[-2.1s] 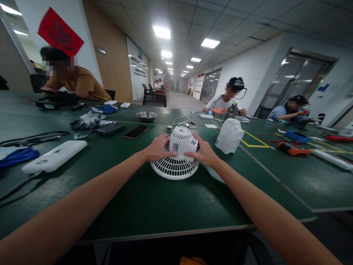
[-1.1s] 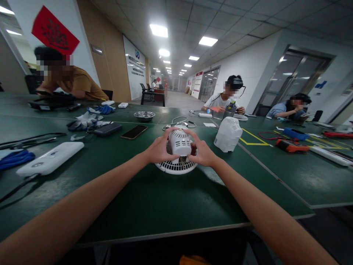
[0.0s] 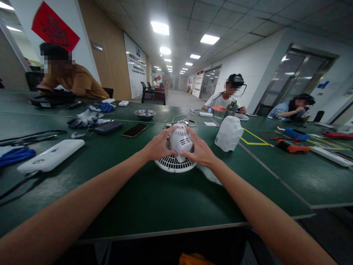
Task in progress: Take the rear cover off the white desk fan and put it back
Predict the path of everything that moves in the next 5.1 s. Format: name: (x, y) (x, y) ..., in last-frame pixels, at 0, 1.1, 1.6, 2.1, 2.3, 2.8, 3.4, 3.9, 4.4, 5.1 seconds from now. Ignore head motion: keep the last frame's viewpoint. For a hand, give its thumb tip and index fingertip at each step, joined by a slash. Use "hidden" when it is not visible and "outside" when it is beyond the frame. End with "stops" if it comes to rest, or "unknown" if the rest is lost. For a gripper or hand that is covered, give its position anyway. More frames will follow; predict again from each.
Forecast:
white fan grille with motor: (176, 158) (177, 137) (180, 140) stops
small white vented rear cover: (180, 141) (193, 128) (195, 133) (202, 134) (211, 136) (212, 140) (212, 140) hidden hidden hidden
large white plastic housing: (229, 134) (229, 134) (229, 134) (229, 134) (229, 134) (231, 133) (238, 117) (219, 126) (227, 127) (236, 128)
left hand: (177, 156)/(176, 127) (154, 122)/(158, 122) (167, 137)/(168, 138) (171, 142)/(169, 143) stops
right hand: (181, 153)/(185, 127) (193, 137)/(193, 133) (196, 135)/(186, 140) (199, 135)/(204, 129) (207, 139)/(214, 130) (227, 135)/(243, 127) (226, 125)/(243, 125) (214, 132)/(228, 127) unknown

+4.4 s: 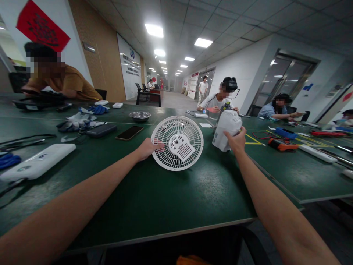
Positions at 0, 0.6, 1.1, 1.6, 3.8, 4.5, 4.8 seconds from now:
white fan grille with motor: (177, 143) (177, 143) (177, 143) (177, 143) (171, 156) stops
small white vented rear cover: hidden hidden (204, 134) (201, 139) (196, 135) (185, 129) (180, 139)
large white plastic housing: (221, 128) (230, 129) (226, 136) stops
left hand: (166, 145)/(165, 144) (166, 145)/(164, 145) (166, 145)/(164, 145) (165, 145)/(164, 145) (160, 140)/(161, 142) (160, 140)/(161, 142) (160, 139)/(161, 137)

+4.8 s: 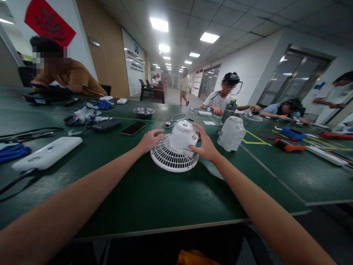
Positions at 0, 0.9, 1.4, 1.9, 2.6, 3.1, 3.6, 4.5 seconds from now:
white fan grille with motor: (175, 153) (173, 161) (174, 162) (174, 162) (174, 162) (174, 161) (179, 159) (179, 159)
left hand: (164, 136)/(165, 133) (176, 149)/(175, 140) (176, 150)/(177, 140) (176, 150)/(178, 139) (178, 152)/(179, 139) (178, 151)/(177, 140) (180, 156)/(177, 122) (182, 157)/(181, 126)
right hand: (190, 146)/(193, 124) (187, 150)/(188, 138) (187, 150)/(189, 138) (187, 148)/(190, 140) (188, 153)/(188, 139) (187, 152)/(189, 138) (188, 155)/(186, 130) (189, 156)/(186, 130)

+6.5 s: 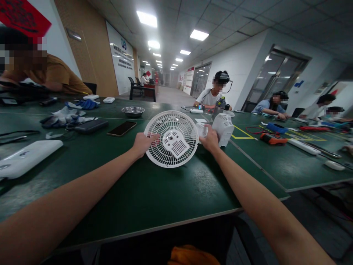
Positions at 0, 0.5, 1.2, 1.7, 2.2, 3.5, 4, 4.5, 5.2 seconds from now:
small white vented rear cover: (202, 131) (201, 137) (201, 137) (201, 137) (201, 137) hidden (200, 129) (197, 134) (193, 131)
large white plastic housing: (223, 129) (222, 130) (224, 129) (206, 122) (202, 118) (223, 125) (223, 130) stops
left hand: (160, 135)/(158, 135) (158, 137)/(157, 141) (158, 137)/(157, 142) (158, 138)/(156, 142) (158, 138)/(156, 141) (158, 138)/(158, 141) (158, 138)/(157, 142) (158, 138)/(157, 142) (155, 131)/(156, 139)
right hand: (198, 136)/(204, 126) (218, 130)/(231, 120) (230, 127)/(222, 128) (201, 129)/(218, 121) (197, 129)/(212, 116) (222, 124)/(236, 115) (197, 134)/(205, 127) (192, 135)/(195, 130) (184, 131)/(179, 135)

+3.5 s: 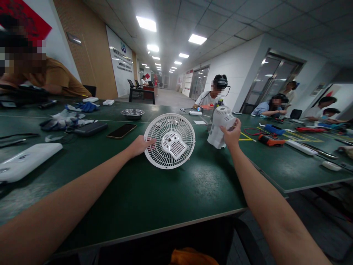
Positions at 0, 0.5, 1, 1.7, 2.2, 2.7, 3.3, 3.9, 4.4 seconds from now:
white fan grille with motor: (169, 141) (169, 141) (169, 141) (170, 135) (168, 151) stops
small white vented rear cover: hidden (199, 131) (196, 135) (192, 133) (192, 133) (191, 134) (196, 131) stops
right hand: (221, 126)/(234, 117) (195, 136)/(204, 129) (191, 137)/(194, 132) (183, 133)/(178, 137) (179, 150)/(184, 134) (191, 142)/(195, 129) (204, 131)/(197, 134) stops

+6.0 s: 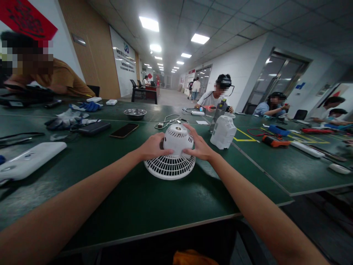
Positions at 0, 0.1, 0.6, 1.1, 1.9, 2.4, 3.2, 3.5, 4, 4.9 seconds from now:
white fan grille with motor: (170, 160) (169, 160) (170, 159) (170, 160) (171, 156) (172, 158) (173, 157) (175, 149) (172, 143) (174, 140)
small white vented rear cover: (178, 140) (178, 140) (180, 139) (180, 140) (175, 139) (175, 140) (176, 138) (178, 132) (183, 128) (189, 135)
left hand: (173, 150)/(172, 137) (173, 152)/(173, 139) (173, 152)/(171, 142) (173, 151)/(171, 141) (170, 148)/(169, 124) (172, 154)/(171, 123) (175, 155)/(169, 124) (168, 141)/(167, 127) (150, 128)/(153, 126) (164, 137)/(162, 137)
right hand: (183, 150)/(183, 125) (182, 152)/(182, 125) (184, 151)/(183, 124) (184, 154)/(184, 124) (179, 153)/(182, 125) (181, 153)/(179, 129) (175, 154)/(181, 124) (184, 145)/(189, 123) (184, 141)/(192, 125) (192, 134)/(189, 132)

